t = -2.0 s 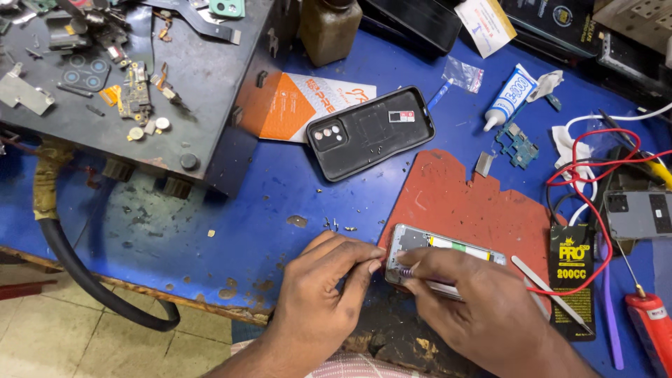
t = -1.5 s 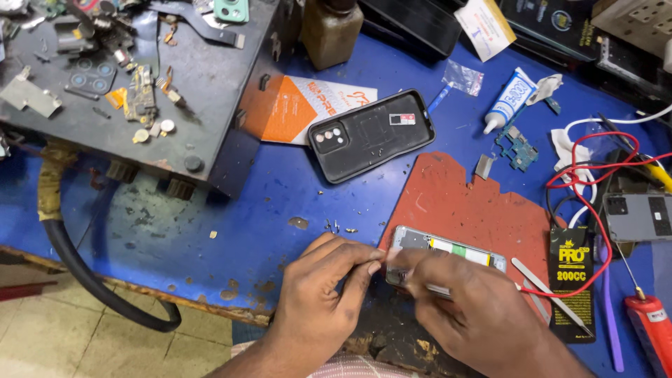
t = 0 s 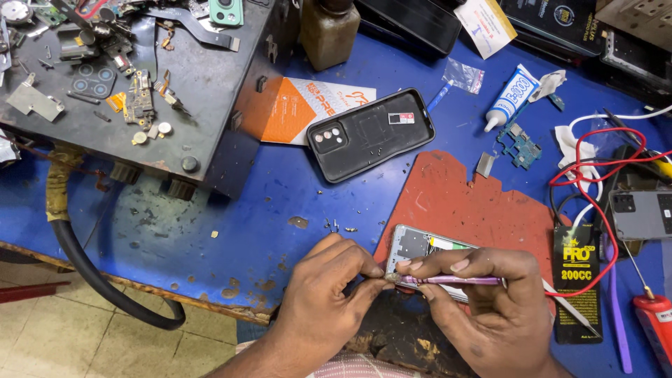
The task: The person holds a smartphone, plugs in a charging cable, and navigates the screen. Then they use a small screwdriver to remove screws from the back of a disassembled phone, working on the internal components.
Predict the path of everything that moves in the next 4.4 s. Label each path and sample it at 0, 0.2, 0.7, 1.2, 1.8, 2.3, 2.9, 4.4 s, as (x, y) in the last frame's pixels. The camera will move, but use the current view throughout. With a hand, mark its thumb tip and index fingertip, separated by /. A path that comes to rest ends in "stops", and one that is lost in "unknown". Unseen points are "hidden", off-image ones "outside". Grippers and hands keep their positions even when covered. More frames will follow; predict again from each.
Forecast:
purple precision screwdriver: (449, 280) (444, 283) (459, 271) (448, 270) (445, 268) (428, 260) (426, 261) (463, 253)
left hand: (385, 285)/(371, 276) (378, 285)/(370, 277) (394, 293)/(391, 256) (381, 277)/(384, 263) (380, 277)/(383, 262) (378, 275)/(382, 261) (376, 272)/(384, 258) (395, 277)/(388, 267)
right hand: (430, 294)/(464, 266) (420, 290)/(463, 268) (442, 279)/(476, 258) (434, 277)/(449, 261) (433, 281)/(440, 262) (430, 274)/(439, 263) (418, 271)/(438, 257) (453, 267)/(484, 235)

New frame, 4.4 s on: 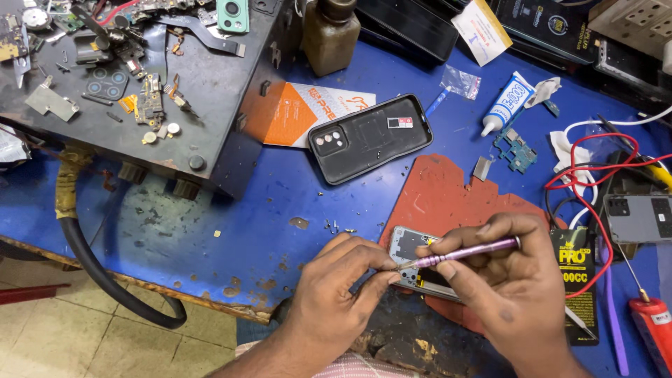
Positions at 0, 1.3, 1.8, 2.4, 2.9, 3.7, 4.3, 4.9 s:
purple precision screwdriver: (460, 254) (463, 271) (457, 266) (450, 267) (441, 265) (438, 137) (461, 175) (468, 255)
left hand: (393, 277)/(386, 268) (382, 274)/(394, 251) (408, 302)/(409, 256) (404, 304)/(408, 266) (402, 299)/(407, 253) (399, 280)/(398, 251) (386, 262)/(383, 236) (395, 277)/(388, 268)
right hand: (451, 268)/(481, 237) (449, 278)/(480, 259) (440, 269)/(459, 252) (441, 280)/(444, 263) (439, 272)/(453, 261) (422, 147)/(448, 115) (449, 188)/(482, 152) (456, 269)/(489, 237)

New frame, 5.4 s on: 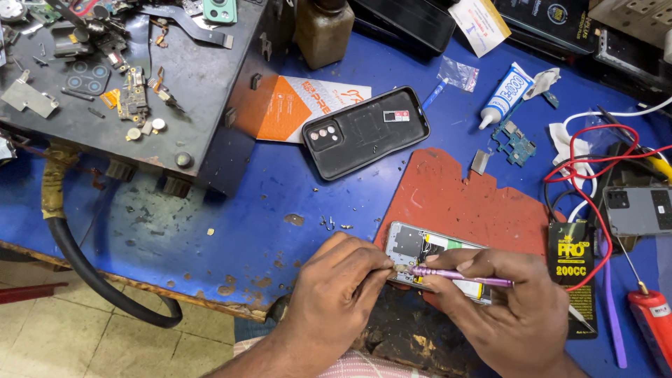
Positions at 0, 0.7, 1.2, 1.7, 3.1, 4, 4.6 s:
purple precision screwdriver: (456, 276) (450, 241) (445, 242) (439, 237) (432, 233) (483, 133) (409, 126)
left hand: (389, 275)/(384, 265) (372, 263)/(382, 235) (369, 264)/(381, 236) (369, 262)/(381, 236) (368, 264)/(375, 246) (389, 289)/(403, 219) (399, 285)/(400, 231)
right hand: (437, 279)/(476, 261) (431, 248)/(460, 225) (426, 252)/(446, 230) (418, 245)/(433, 223) (412, 252)/(410, 222) (465, 144)/(499, 108) (402, 139)/(414, 99)

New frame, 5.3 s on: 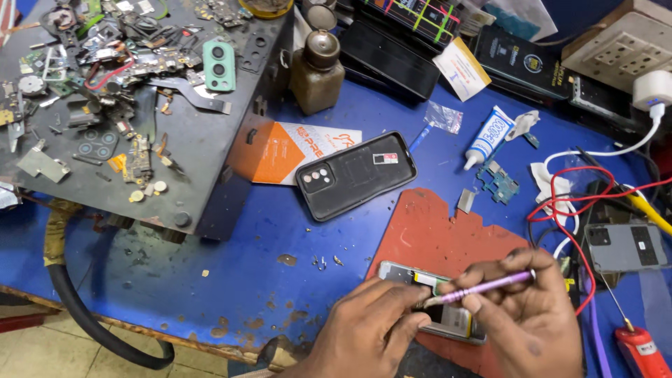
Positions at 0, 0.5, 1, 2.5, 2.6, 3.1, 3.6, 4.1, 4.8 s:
purple precision screwdriver: (479, 289) (489, 339) (477, 353) (467, 293) (457, 282) (450, 279) (437, 278) stops
left hand: (424, 318)/(421, 291) (407, 348)/(400, 339) (402, 350)/(394, 337) (369, 317)/(370, 305) (371, 317)/(372, 304) (363, 317)/(371, 307) (357, 320)/(375, 307) (363, 321)/(377, 310) (379, 331)/(375, 324)
right hand: (471, 299)/(502, 261) (480, 341)/(525, 321) (464, 353)/(515, 346) (458, 301)/(484, 285) (447, 289)/(476, 273) (435, 287)/(462, 267) (428, 291)/(434, 271) (424, 286)/(433, 268) (422, 287)/(430, 267)

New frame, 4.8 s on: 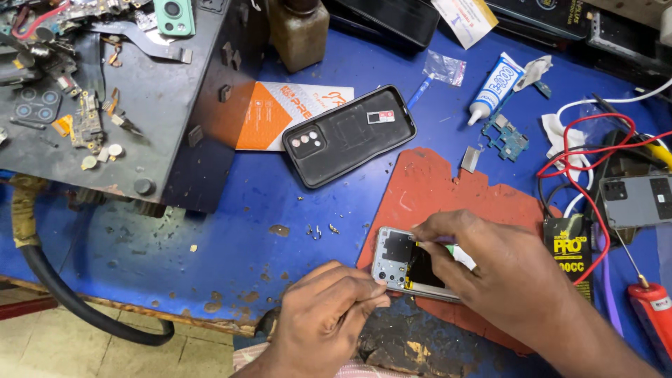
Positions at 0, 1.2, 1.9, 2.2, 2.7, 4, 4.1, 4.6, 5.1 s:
purple precision screwdriver: (441, 240) (447, 303) (565, 312) (550, 327) (527, 327) (494, 309) (506, 311) (535, 345) (510, 345)
left hand: (380, 298)/(375, 291) (385, 304)/(370, 297) (371, 291)/(361, 285) (368, 287)/(355, 280) (364, 285)/(353, 280) (428, 335)/(442, 324) (439, 334)/(445, 323) (451, 328)/(446, 320) (450, 332)/(446, 322)
right hand: (423, 252)/(431, 231) (434, 311)/(472, 287) (539, 301)/(616, 304) (523, 327)/(585, 322) (502, 329)/(523, 324) (488, 322)/(499, 310) (486, 317)/(506, 299) (516, 350)/(580, 339) (486, 339)/(523, 337)

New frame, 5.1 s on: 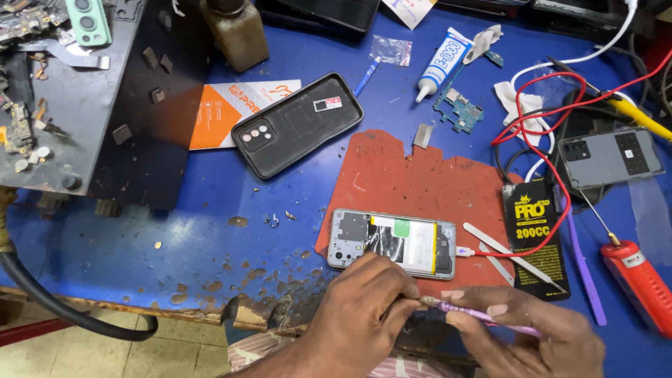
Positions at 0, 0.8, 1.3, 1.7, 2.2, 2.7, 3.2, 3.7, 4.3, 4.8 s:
purple precision screwdriver: (483, 316) (491, 312) (504, 293) (501, 295) (496, 291) (490, 286) (512, 284) (508, 292) (517, 297) (393, 125)
black phone case: (297, 126) (297, 126) (297, 126) (297, 126) (297, 126) (297, 127) (305, 132) stops
left hand: (414, 306)/(407, 296) (425, 308)/(411, 297) (369, 277)/(364, 253) (353, 270)/(352, 254) (346, 258)/(345, 244) (283, 182)/(254, 106) (281, 194)/(276, 122) (282, 192)/(279, 126) (281, 192)/(276, 128) (278, 185)/(275, 123)
right hand: (461, 313)/(494, 307) (476, 311)/(523, 292) (489, 297)/(527, 284) (483, 303)/(499, 305) (481, 300)/(492, 285) (488, 300)/(494, 281) (496, 287)/(510, 269) (502, 293)/(505, 285) (513, 284)/(518, 268) (385, 139)/(398, 106)

